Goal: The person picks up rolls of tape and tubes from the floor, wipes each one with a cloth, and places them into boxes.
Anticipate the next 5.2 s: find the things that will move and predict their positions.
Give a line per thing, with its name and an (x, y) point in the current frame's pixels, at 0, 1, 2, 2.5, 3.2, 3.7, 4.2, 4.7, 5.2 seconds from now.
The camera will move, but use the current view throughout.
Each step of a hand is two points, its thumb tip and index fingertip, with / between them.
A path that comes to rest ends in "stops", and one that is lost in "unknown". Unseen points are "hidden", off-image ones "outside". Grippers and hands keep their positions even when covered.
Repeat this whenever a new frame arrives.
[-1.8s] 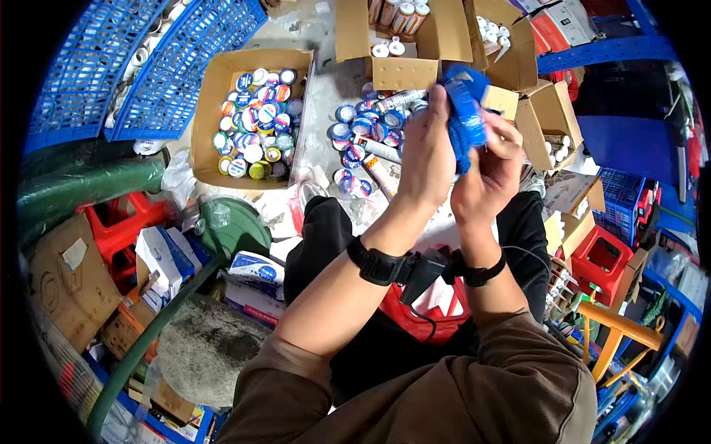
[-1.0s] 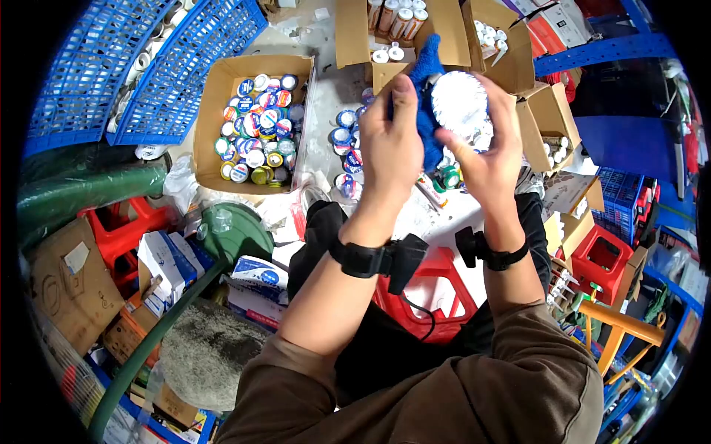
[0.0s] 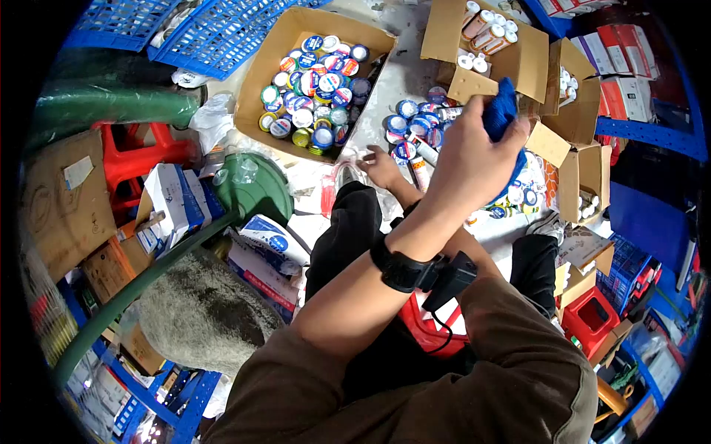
blue cloth: (503, 128) (404, 113) (547, 155) (551, 153) (544, 194) (529, 170) (514, 150) (568, 187) (616, 225)
blue tape roll: hidden hidden (538, 159) (554, 156) (559, 175) (540, 132) (505, 150) (369, 85) hidden
left hand: (524, 116)/(500, 114) (354, 74)/(392, 59) (539, 141)/(544, 103) (548, 126)/(553, 117) (571, 150)/(564, 148) (541, 130)/(533, 99) (516, 166)/(521, 148) (405, 79)/(363, 62) (517, 162)/(514, 147)
right hand: (354, 161)/(371, 142) (397, 181)/(402, 171) (512, 151)/(504, 131) (533, 173)/(575, 142) (538, 187)/(579, 158) (548, 162)/(538, 149) (528, 158)/(525, 142) (594, 192)/(582, 156) (638, 239)/(626, 211)

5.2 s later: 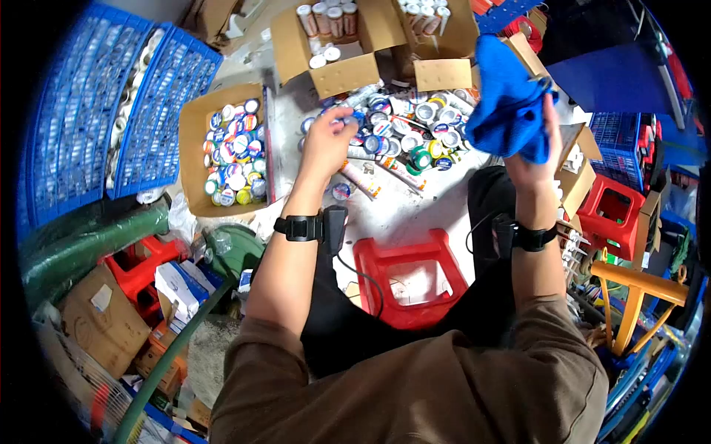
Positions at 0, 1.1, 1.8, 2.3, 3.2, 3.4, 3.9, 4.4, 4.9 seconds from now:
blue cloth: (508, 102) (480, 103) (459, 96) (460, 81) (434, 95) (445, 100) (474, 95) (456, 93) (453, 100)
blue tape roll: hidden (434, 118) (447, 117) (458, 116) hidden hidden hidden hidden hidden
blue tape roll: hidden hidden hidden hidden (325, 153) (326, 155) (327, 157) (394, 117) (437, 114)
left hand: (355, 123)/(351, 111) (435, 117)/(440, 113) (446, 113)/(444, 102) (449, 100)/(451, 102) (270, 130)/(269, 137) (341, 144)/(333, 144) (327, 157)/(320, 144) (395, 120)/(391, 119) (429, 126)/(424, 111)
right hand: (547, 97)/(514, 79) (480, 134)/(478, 105) (457, 120)/(459, 93) (492, 96)/(462, 97) (464, 79)/(426, 67) (477, 85)/(451, 77) (517, 89)/(479, 74) (461, 102)/(446, 100) (460, 106)/(443, 101)

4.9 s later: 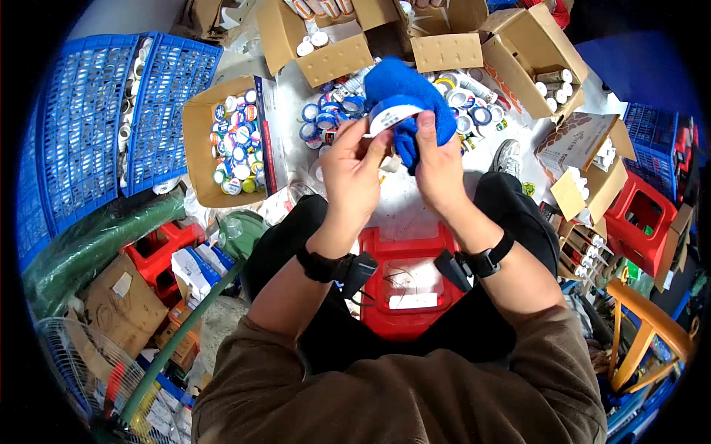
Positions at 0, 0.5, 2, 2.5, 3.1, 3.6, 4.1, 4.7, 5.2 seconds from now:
blue cloth: (413, 98) (433, 84) (409, 95) (414, 81) (459, 78) (380, 123) (415, 100) (424, 104) (410, 115)
blue tape roll: (394, 117) (408, 98) (219, 131) hidden hidden hidden hidden hidden hidden
blue tape roll: hidden hidden hidden hidden (335, 118) (369, 152) (388, 107) (407, 87) (383, 106)
left hand: (389, 132)/(383, 113) (413, 100)/(402, 91) (216, 140)/(229, 137) (330, 148)/(328, 146) (347, 120)/(335, 119) (378, 159)/(374, 158) (394, 118)/(392, 98) (397, 99)/(401, 97) (372, 101)/(371, 89)
right hand: (419, 107)/(403, 100) (453, 83)/(429, 74) (434, 72)/(398, 70) (470, 72)/(428, 53) (525, 91)/(479, 60) (380, 183)/(380, 120) (424, 98)/(408, 95) (433, 85)/(413, 82) (436, 84)/(401, 115)

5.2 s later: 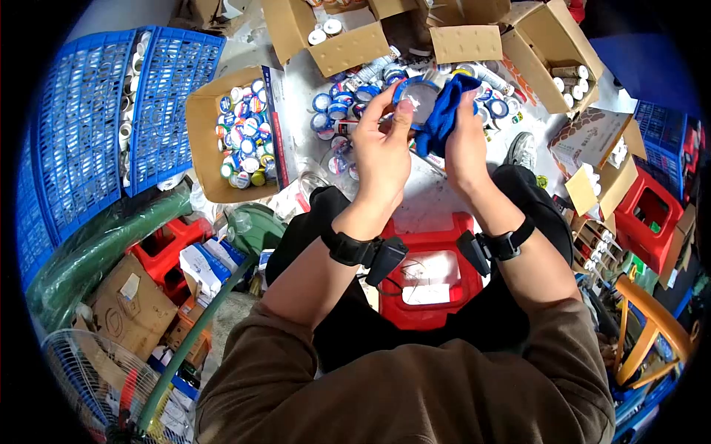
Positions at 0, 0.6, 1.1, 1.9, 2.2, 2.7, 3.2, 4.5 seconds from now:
blue cloth: (444, 114) (408, 114) (397, 102) (503, 89) (506, 94) (419, 135) (454, 166) (492, 117)
blue tape roll: (417, 103) (352, 137) hidden hidden hidden hidden hidden hidden
white and orange sealant tube: (377, 161) (377, 161) (377, 161) (381, 160) (385, 160) (394, 148) (412, 139) (514, 108)
left hand: (407, 98)/(402, 85) (326, 115)/(351, 116) (238, 140)/(250, 130) (363, 139)/(347, 131) (377, 142)/(366, 142) (422, 159)/(390, 119) (415, 138)/(366, 79) (423, 119)/(445, 122)
right hand: (473, 83)/(433, 113) (411, 86)/(397, 96) (442, 80)/(406, 72) (552, 92)/(508, 62) (557, 99)/(518, 71) (421, 189)/(418, 140) (434, 202)/(420, 142) (584, 154)/(549, 87)

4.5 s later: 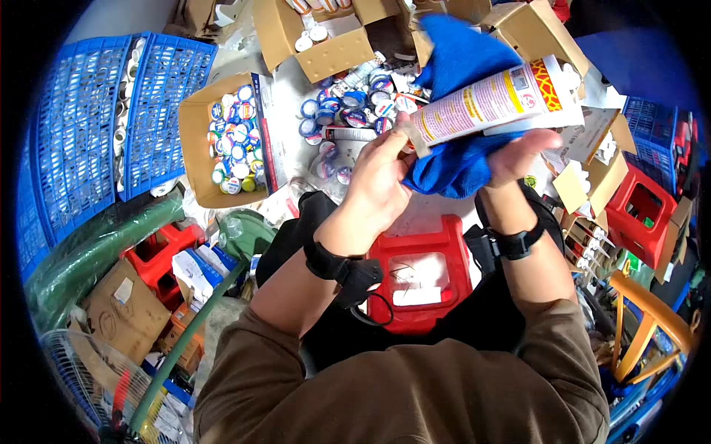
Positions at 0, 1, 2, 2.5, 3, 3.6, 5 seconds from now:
blue cloth: (464, 111) (426, 185) (398, 183) (408, 186) (422, 82) (295, 96) (239, 97)
white and orange sealant tube: (489, 102) (395, 146) (350, 96) (355, 92) (357, 141) (329, 103) (338, 29)
left hand: (397, 117)/(420, 119) (406, 123)/(400, 90) (283, 72)/(299, 57) (307, 70)/(288, 55) (384, 150)/(353, 71) (348, 123)/(317, 85) (270, 102)/(245, 83)
right hand: (558, 140)/(523, 79) (433, 93)/(383, 106) (412, 137)/(396, 132) (417, 135)/(393, 129) (424, 116)/(416, 70) (319, 136)/(331, 70) (339, 28)/(341, 17)

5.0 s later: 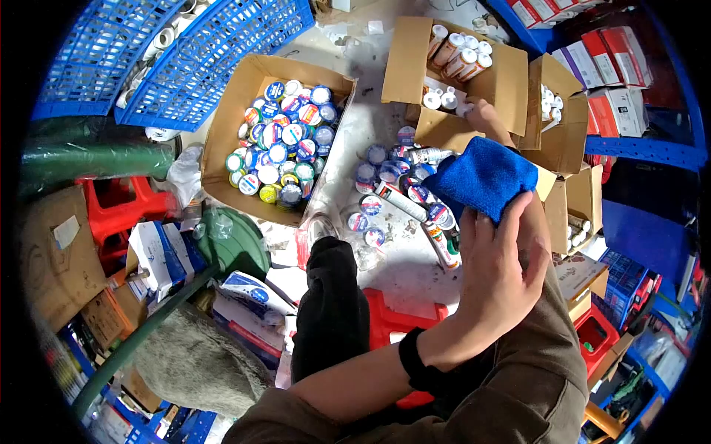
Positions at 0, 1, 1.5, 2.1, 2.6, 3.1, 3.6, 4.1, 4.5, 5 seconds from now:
blue cloth: (483, 180) (459, 206) (455, 204) (476, 210) (592, 265) (548, 267) (570, 231) (556, 220) (526, 240) (532, 246)
blue tape roll: (375, 236) (374, 236) (362, 240) hidden hidden (551, 272) (572, 251) (549, 254) (526, 258) (518, 275)
left hand: (538, 236)/(525, 191) (493, 261)/(497, 227) (492, 259)/(492, 222) (496, 243)/(503, 208) (576, 304)/(607, 279) (565, 238)/(554, 234) (577, 243)/(578, 214) (557, 242)/(560, 220) (529, 214)/(540, 203) (524, 195)/(549, 225)
right hand: (467, 109)/(472, 99) (376, 238)/(386, 228) (362, 234)/(367, 237) (435, 216)/(439, 204) (580, 279)/(587, 262) (556, 269)/(563, 257) (577, 242)/(546, 235) (529, 250)/(542, 229) (515, 270)/(538, 245) (489, 286)/(576, 224)

